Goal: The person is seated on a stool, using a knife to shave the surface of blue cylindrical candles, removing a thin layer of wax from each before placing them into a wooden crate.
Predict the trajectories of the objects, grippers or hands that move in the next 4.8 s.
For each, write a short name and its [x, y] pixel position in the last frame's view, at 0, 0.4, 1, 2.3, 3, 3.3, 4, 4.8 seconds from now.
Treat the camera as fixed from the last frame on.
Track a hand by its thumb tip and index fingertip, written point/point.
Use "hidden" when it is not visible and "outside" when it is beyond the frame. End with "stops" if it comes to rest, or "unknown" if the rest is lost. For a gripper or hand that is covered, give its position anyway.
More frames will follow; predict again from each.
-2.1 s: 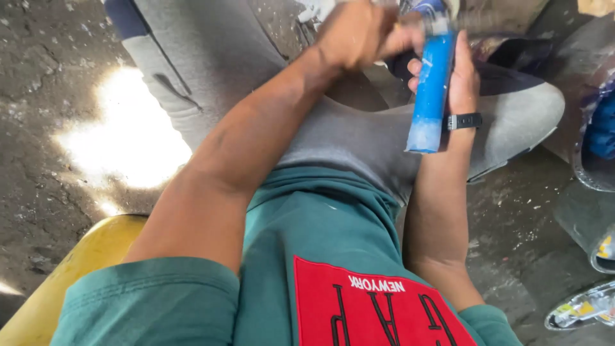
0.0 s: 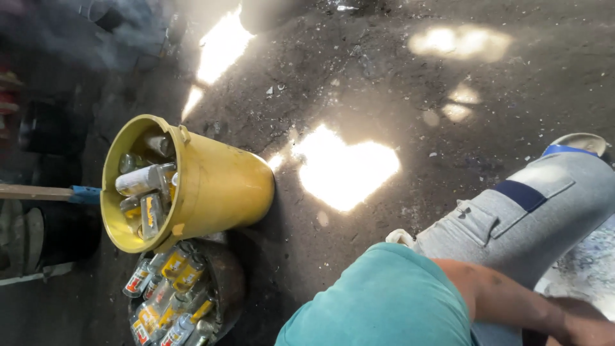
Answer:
left hand: [604, 297]/[600, 299] outside outside outside outside outside outside outside

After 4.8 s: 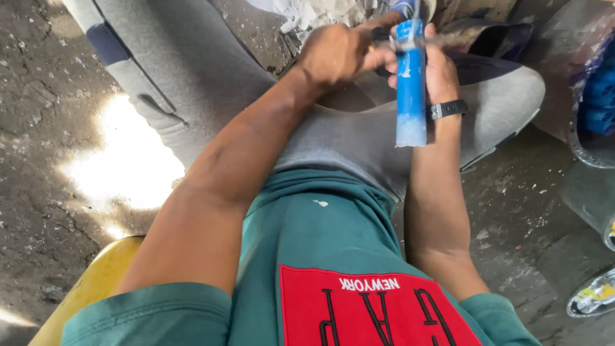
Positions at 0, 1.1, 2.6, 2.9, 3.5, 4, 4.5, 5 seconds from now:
blue cylindrical candle: [410, 84] [410, 85] [412, 88] [416, 82] [420, 84] [419, 73] [396, 34] [412, 82]
knife: [408, 44] [415, 87] [399, 13] [411, 38] [421, 51] outside outside [432, 23]
left hand: [391, 61]/[391, 13] [396, 97]/[374, 70] [385, 36]/[339, 39] [394, 53]/[387, 13] [398, 71]/[394, 15] outside/[344, 21] outside [404, 45]/[403, 5]
right hand: [431, 25]/[391, 38] [431, 28]/[400, 28] [441, 21]/[402, 31] [442, 19]/[399, 28] [441, 22]/[402, 32] [476, 6]/[422, 7] [452, 57]/[423, 23] [433, 30]/[399, 33]

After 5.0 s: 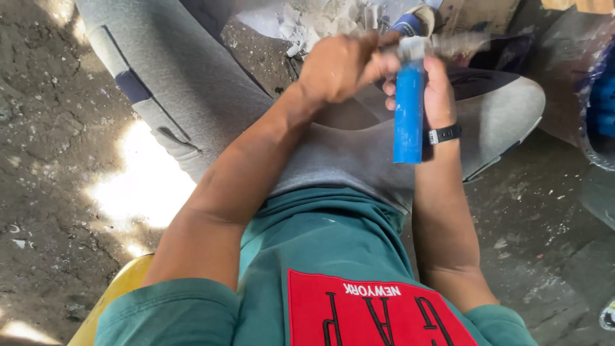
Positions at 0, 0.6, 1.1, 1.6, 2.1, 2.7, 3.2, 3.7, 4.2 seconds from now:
knife: [423, 48] [393, 43] [412, 57] [409, 52] [416, 71] [416, 71] [416, 71] [411, 98] [409, 72]
left hand: [397, 71]/[395, 32] [383, 52]/[365, 65] [390, 72]/[386, 34] [389, 66]/[355, 64] [393, 86]/[390, 45] [363, 40]/[382, 48] [389, 81]/[360, 71] [389, 107]/[361, 93] [392, 88]/[357, 80]
right hand: [425, 53]/[394, 57] [418, 61]/[385, 67] [426, 58]/[393, 70] [430, 55]/[392, 69] [432, 55]/[391, 51] [441, 49]/[396, 54] [448, 53]/[401, 56] [442, 56]/[397, 54] [429, 46]/[394, 78]

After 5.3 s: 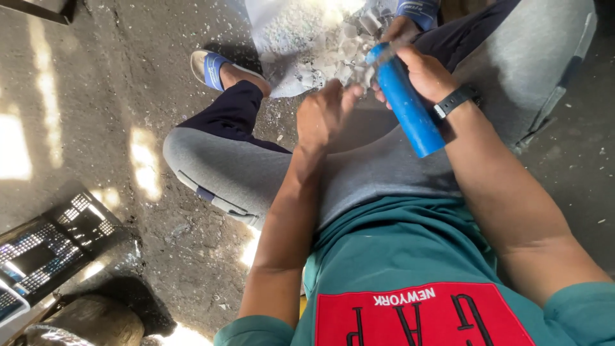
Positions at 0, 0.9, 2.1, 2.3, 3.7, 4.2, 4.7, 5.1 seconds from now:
blue cylindrical candle: [406, 100] [397, 104] [397, 96] [400, 96] [396, 100] [395, 100] [393, 103] [396, 97]
knife: [377, 62] [355, 56] [372, 63] [389, 74] [377, 63] [389, 79] [361, 58] [375, 65]
left hand: [361, 95]/[337, 106] [348, 77]/[330, 95] [354, 93]/[333, 104] [374, 102]/[351, 108] [360, 93]/[340, 98] [371, 107]/[345, 105] [352, 82]/[336, 95] [361, 93]/[343, 100]
right hand: [387, 46]/[376, 73] [381, 48]/[366, 80] [393, 38]/[374, 68] [396, 38]/[377, 71] [388, 41]/[371, 78] [392, 41]/[370, 67] [386, 42]/[369, 84] [390, 38]/[373, 74]

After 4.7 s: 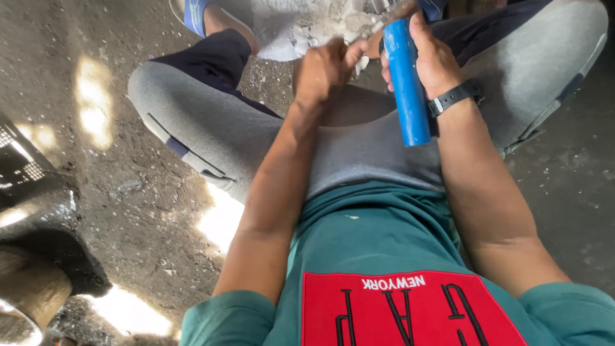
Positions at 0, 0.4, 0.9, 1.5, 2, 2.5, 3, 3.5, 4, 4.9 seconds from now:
knife: [381, 27] [395, 37] [387, 22] [391, 26] [382, 20] [417, 55] [372, 26] [411, 64] [373, 27] [374, 28]
left hand: [367, 51]/[342, 64] [376, 65]/[350, 71] [372, 51]/[344, 62] [374, 58]/[349, 70] [365, 43]/[339, 53] [390, 83]/[365, 80] [362, 42]/[338, 58] [389, 86]/[364, 81] [365, 47]/[339, 60] [370, 46]/[341, 58]
right hand: [417, 12]/[385, 58] [421, 10]/[389, 48] [427, 9]/[388, 51] [434, 5]/[390, 17] [422, 9]/[388, 42] [425, 12]/[383, 33] [416, 13]/[381, 41] [421, 15]/[387, 43] [417, 10]/[386, 41] [414, 14]/[384, 45]

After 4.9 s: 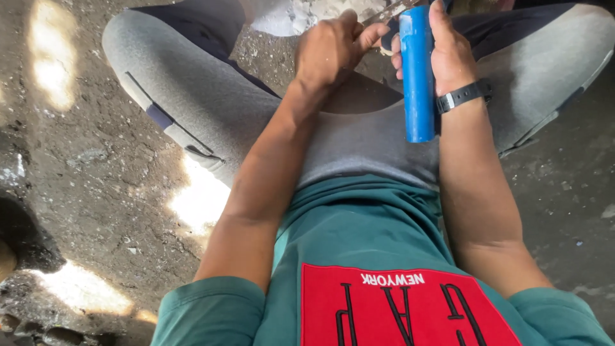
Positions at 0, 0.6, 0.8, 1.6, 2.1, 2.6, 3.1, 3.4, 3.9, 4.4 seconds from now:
knife: [390, 12] [393, 15] [421, 43] [397, 11] [428, 60] [399, 20] [424, 45] [426, 45] [406, 19] [400, 5]
left hand: [384, 32]/[349, 41] [384, 34]/[348, 41] [393, 60]/[361, 55] [383, 38]/[352, 44] [402, 83]/[373, 69] [389, 43]/[359, 40] [397, 71]/[369, 64] [402, 71]/[368, 59] [392, 49]/[361, 43] [390, 29]/[354, 28]
right hand: [438, 2]/[398, 33] outside/[402, 29] outside/[405, 28] outside/[403, 28] [440, 1]/[402, 15] [435, 0]/[399, 31] [440, 1]/[404, 17] [442, 1]/[404, 24] [438, 4]/[400, 25] outside/[405, 22]

